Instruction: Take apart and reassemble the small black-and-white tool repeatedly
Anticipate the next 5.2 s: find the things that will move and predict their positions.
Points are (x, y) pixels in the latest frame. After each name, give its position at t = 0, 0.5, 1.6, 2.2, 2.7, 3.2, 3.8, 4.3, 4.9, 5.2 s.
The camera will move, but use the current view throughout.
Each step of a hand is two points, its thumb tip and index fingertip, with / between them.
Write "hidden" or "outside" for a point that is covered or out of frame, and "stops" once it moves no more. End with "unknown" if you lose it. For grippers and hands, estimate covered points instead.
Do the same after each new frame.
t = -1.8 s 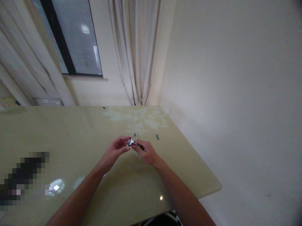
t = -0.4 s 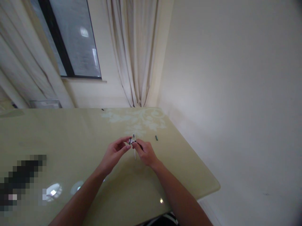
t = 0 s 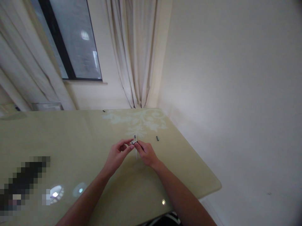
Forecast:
black-and-silver razor handle: (138, 144) (136, 146) (138, 143) (160, 130) (167, 136) (167, 137) stops
dark razor blade cartridge: (132, 142) (131, 142) (131, 140) (155, 127) (163, 132) stops
green-striped razor blade cartridge: (158, 139) (158, 139) (158, 139) (158, 139) (158, 139) (157, 138) (137, 151) (129, 147) (133, 149) (136, 152)
white toothbrush with dark bristles: (136, 149) (136, 149) (136, 149) (136, 149) (139, 146) (168, 127) (159, 133) (135, 141) (139, 139) (139, 140)
left hand: (133, 146)/(133, 140) (132, 144)/(132, 140) (132, 144)/(131, 138) (141, 155)/(134, 158) (133, 154)/(130, 161) (158, 138)/(157, 144) (139, 152)/(137, 150) (132, 150)/(128, 144) (133, 152)/(132, 145) (135, 154)/(134, 153)
right hand: (134, 143)/(135, 150) (134, 141)/(131, 149) (134, 142)/(133, 146) (155, 130)/(156, 136) (165, 136)/(165, 137) (160, 128)/(158, 136) (155, 133)/(153, 133) (130, 145)/(132, 149) (135, 147)/(136, 149) (134, 147)/(136, 150)

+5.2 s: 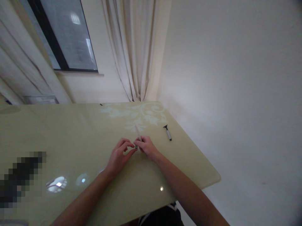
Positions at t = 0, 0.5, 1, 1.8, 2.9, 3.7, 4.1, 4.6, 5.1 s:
green-striped razor blade cartridge: (136, 147) (134, 145) (127, 139) stops
white toothbrush with dark bristles: (139, 136) (138, 136) (136, 139) (136, 143) (136, 140) (136, 143) (135, 142) (135, 143) (135, 145)
left hand: (135, 148)/(133, 147) (134, 148)/(135, 140) (129, 142)/(126, 136) stops

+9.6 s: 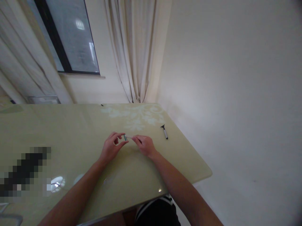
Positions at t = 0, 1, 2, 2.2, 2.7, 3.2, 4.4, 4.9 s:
green-striped razor blade cartridge: (126, 137) (126, 139) (126, 138) (126, 139) (126, 138) (126, 137) (126, 138) (139, 144)
white toothbrush with dark bristles: (134, 139) (134, 138) (135, 137) (134, 139) (134, 137) (134, 138) (137, 135) (169, 126)
left hand: (127, 140)/(125, 135) (128, 140)/(126, 135) (128, 140)/(126, 135) (128, 140)/(126, 135) (128, 139)/(126, 134) (128, 139)/(126, 134) (127, 140)/(125, 134) (141, 146)/(138, 141)
right hand: (132, 137)/(132, 140) (132, 138)/(133, 141) (133, 137)/(135, 141) (132, 138)/(134, 142) (133, 137)/(135, 141) (133, 138)/(135, 140) (134, 134)/(137, 139) (168, 123)/(167, 129)

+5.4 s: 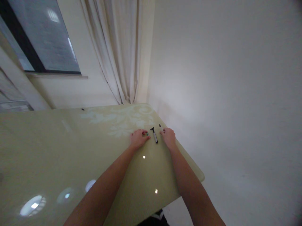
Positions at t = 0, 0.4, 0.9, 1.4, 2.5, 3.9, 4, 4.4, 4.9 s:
black-and-silver razor handle: (155, 136) (155, 136) (155, 136) hidden (155, 131) (148, 132) (145, 133) (116, 138) (105, 146)
dark razor blade cartridge: (152, 129) (152, 129) (152, 129) hidden (151, 128) (145, 128) (142, 130) (115, 134) (106, 136)
green-striped razor blade cartridge: (147, 134) (147, 134) (146, 133) (147, 134) (147, 134) (106, 142) (102, 144) (97, 145) (94, 146)
left hand: (150, 136)/(147, 132) (149, 137)/(147, 132) (147, 136)/(146, 132) (142, 136)/(143, 136) (137, 144)/(144, 139) (106, 143)/(106, 141) (103, 144)/(103, 141) (100, 145)/(98, 142) (98, 146)/(97, 142)
right hand: (161, 132)/(162, 133) (163, 132)/(162, 131) (163, 132)/(162, 131) (143, 134)/(142, 128) (154, 128)/(153, 128) (148, 133)/(147, 129) (146, 134)/(145, 129) (118, 139)/(118, 137) (125, 133)/(126, 133)

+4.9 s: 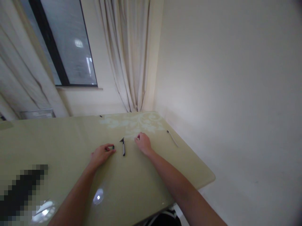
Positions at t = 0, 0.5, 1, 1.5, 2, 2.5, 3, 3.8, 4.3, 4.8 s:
black-and-silver razor handle: (124, 148) (124, 148) (124, 148) (124, 147) (129, 141) (149, 140) (145, 147) (146, 143) (166, 131) (165, 131)
dark razor blade cartridge: (122, 139) (122, 139) (122, 139) (122, 139) (126, 131) (141, 132) (135, 146) (128, 143) (155, 139) hidden
white toothbrush with dark bristles: (173, 139) (171, 137) (132, 141) (134, 143) stops
left hand: (114, 149)/(113, 146) (127, 148)/(120, 155) (127, 151)/(121, 158) (127, 152)/(121, 158) (129, 148)/(126, 153) (132, 145)/(134, 147) (137, 149)/(137, 142) (132, 146)/(130, 140) (157, 142)/(156, 138) unknown
right hand: (137, 138)/(138, 138) (172, 138)/(169, 137) (132, 144)/(131, 141) (136, 144)/(138, 143) (141, 136)/(139, 144) (144, 135)/(142, 140) (140, 145)/(139, 153) (141, 142)/(143, 149) (164, 126)/(162, 133) (164, 126)/(162, 134)

